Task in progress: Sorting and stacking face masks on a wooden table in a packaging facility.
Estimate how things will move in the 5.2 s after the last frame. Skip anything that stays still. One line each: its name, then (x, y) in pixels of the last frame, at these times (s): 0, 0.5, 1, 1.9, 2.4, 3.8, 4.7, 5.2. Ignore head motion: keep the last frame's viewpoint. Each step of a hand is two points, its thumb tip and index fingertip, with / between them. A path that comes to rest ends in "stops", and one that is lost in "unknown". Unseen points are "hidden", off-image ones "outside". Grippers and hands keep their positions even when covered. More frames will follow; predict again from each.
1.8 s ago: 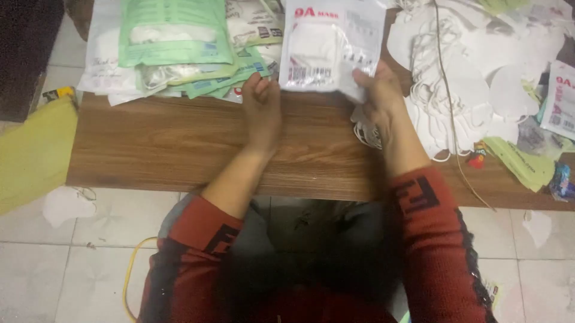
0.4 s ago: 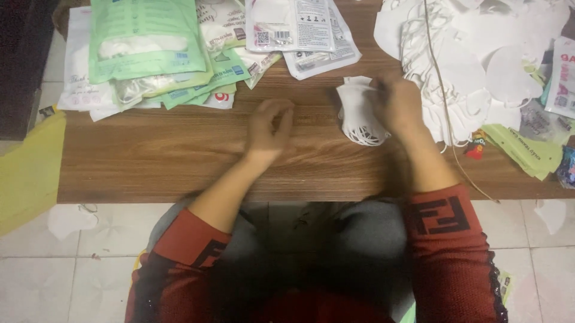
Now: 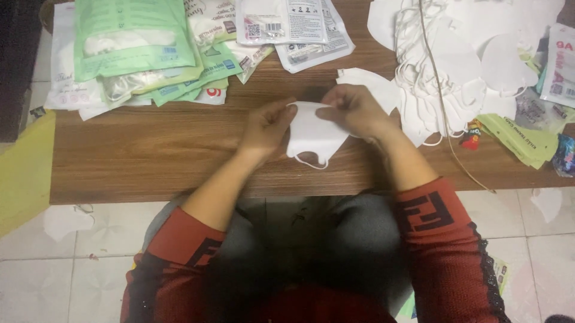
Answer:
white face mask: (314, 130) (298, 121) (298, 121) (285, 121) hidden hidden hidden hidden
white face mask: (370, 84) (370, 84) (355, 95) (319, 123) (304, 131) (290, 118) hidden hidden
white face mask: hidden hidden hidden (368, 89) (368, 89) (349, 103) (300, 127) (296, 120)
left hand: (294, 109)/(296, 103) (279, 103)/(285, 102) (281, 104)/(287, 101) (280, 102)/(286, 99) (287, 106)/(291, 102) (273, 99)/(277, 95) (283, 102)/(284, 101) (278, 100)/(281, 96)
right hand: (318, 114)/(321, 106) (356, 101)/(366, 85) (357, 103)/(368, 83) (317, 112)/(317, 108) (302, 125)/(303, 119) (350, 93)/(354, 84) (300, 116)/(303, 107) (357, 96)/(370, 75)

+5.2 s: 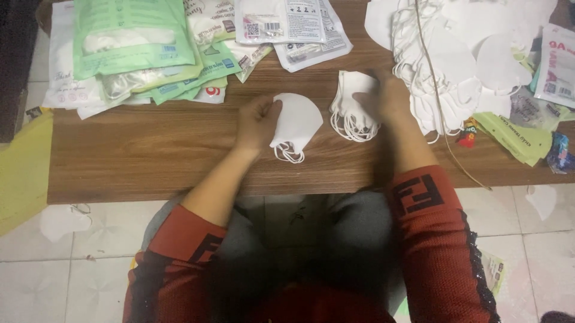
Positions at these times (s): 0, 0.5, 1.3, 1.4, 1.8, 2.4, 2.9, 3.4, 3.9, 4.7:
white face mask: (356, 94) (356, 95) (312, 123) (307, 124) (299, 127) (296, 121) (294, 121) (289, 122) hidden hidden
white face mask: hidden hidden (369, 93) (369, 93) (369, 93) (369, 93) (356, 98) (340, 115) (305, 129) (295, 121)
white face mask: hidden hidden hidden hidden hidden hidden hidden hidden (366, 98) (348, 104)
right hand: (357, 96)/(370, 75) (358, 97)/(368, 74) (315, 103)/(315, 97) (312, 103)/(310, 100) (303, 105)/(301, 103) (358, 99)/(364, 77) (366, 85)/(369, 77) (327, 101)/(328, 94) (305, 107)/(305, 102) (359, 101)/(364, 82)

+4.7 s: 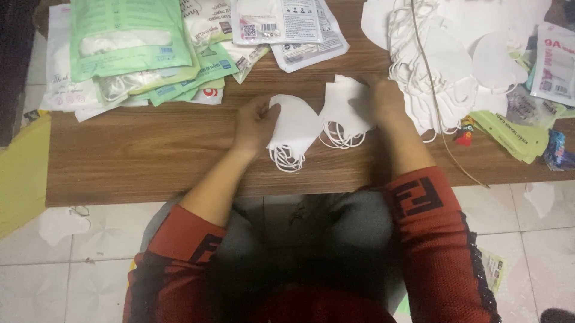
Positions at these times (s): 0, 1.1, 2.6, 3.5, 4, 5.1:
white face mask: (347, 104) (346, 100) (295, 126) hidden hidden hidden
white face mask: hidden hidden (350, 103) (306, 127) (298, 125) (290, 120)
white face mask: hidden hidden hidden (364, 95) (348, 103) (348, 102)
right hand: (357, 101)/(362, 82) (353, 92)/(355, 81) (355, 100)/(365, 81) (308, 111)/(308, 103) (353, 102)/(361, 86) (349, 88)/(353, 79)

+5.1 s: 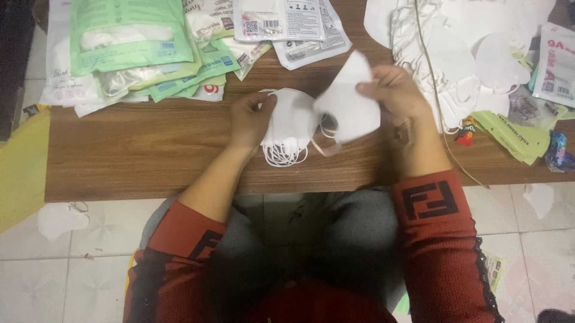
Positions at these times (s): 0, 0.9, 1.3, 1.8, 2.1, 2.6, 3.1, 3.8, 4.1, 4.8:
white face mask: (350, 100) (306, 136) (300, 123) (299, 122) (297, 120) (298, 120) (293, 119) hidden hidden hidden
white face mask: hidden (356, 97) (356, 97) (350, 101) (342, 86) (342, 92) (340, 110) (301, 126) (298, 122) (293, 121)
white face mask: hidden hidden hidden hidden (361, 123) (361, 123) (361, 123) (361, 123) (352, 104) (355, 86)
left hand: (274, 96)/(271, 95) (289, 108)/(291, 107) (281, 101)/(279, 100) (280, 100)/(282, 99) (278, 99)/(281, 100) (275, 99)/(275, 96) (275, 100)/(275, 97) (286, 102)/(282, 100) (280, 101)/(279, 100) (280, 101)/(279, 99)
right hand: (351, 86)/(355, 77) (307, 126)/(309, 118) (354, 101)/(361, 85) (358, 98)/(360, 86) (347, 86)/(360, 68) (349, 85)/(351, 76) (351, 91)/(347, 83) (305, 111)/(306, 108) (359, 97)/(369, 84) (368, 78)/(370, 74)

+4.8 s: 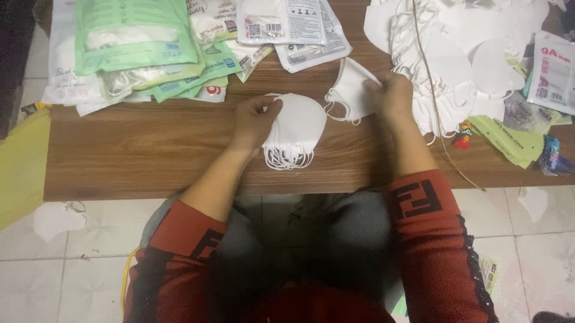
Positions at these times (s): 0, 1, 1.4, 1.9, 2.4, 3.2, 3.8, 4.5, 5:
white face mask: (355, 89) (315, 120) (311, 124) (333, 109) (308, 125) (305, 120) (306, 120) (300, 118) (296, 117)
white face mask: hidden hidden hidden hidden hidden hidden (423, 85) (351, 108) (355, 85)
left hand: (281, 102)/(280, 100) (287, 102)/(285, 102) (291, 102)/(291, 103) (280, 98)/(276, 100) (293, 110)/(289, 100) (284, 110)/(283, 87) (283, 106)/(290, 100) (282, 102)/(282, 97) (285, 101)/(285, 97)
right hand: (367, 82)/(369, 78) (318, 107)/(321, 103) (315, 110)/(316, 105) (334, 101)/(337, 93) (308, 114)/(310, 109) (406, 89)/(412, 69) (434, 69)/(430, 71) (357, 103)/(367, 77) (381, 70)/(385, 69)

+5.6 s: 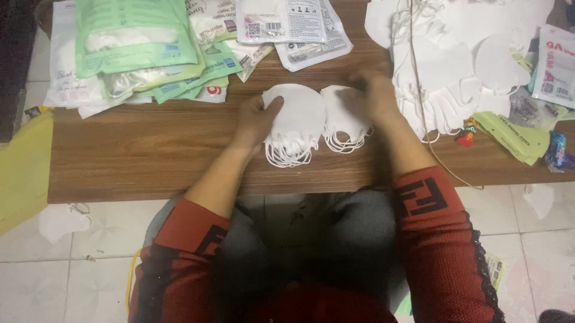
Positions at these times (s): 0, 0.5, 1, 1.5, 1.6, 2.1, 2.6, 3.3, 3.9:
white face mask: (296, 109) (293, 109) (286, 97) hidden hidden hidden hidden hidden hidden
white face mask: (344, 109) (345, 108) (351, 88) (312, 110) (310, 110) (302, 107) (294, 109) hidden hidden
white face mask: hidden hidden hidden (353, 123) (353, 123) (353, 123) (345, 110) (311, 114) (290, 108)
left hand: (283, 97)/(281, 101) (272, 95)/(264, 88) (267, 90)/(261, 104) (291, 95)/(296, 98) (293, 97)/(296, 100) (282, 92)/(287, 93) (272, 97)/(265, 75) (289, 93)/(289, 90) (271, 92)/(261, 67)
right hand: (344, 88)/(349, 75) (361, 95)/(362, 87) (374, 73)/(377, 73) (328, 92)/(326, 87) (324, 95)/(323, 88) (351, 103)/(358, 84) (364, 92)/(362, 87) (329, 96)/(328, 90) (350, 102)/(356, 86)

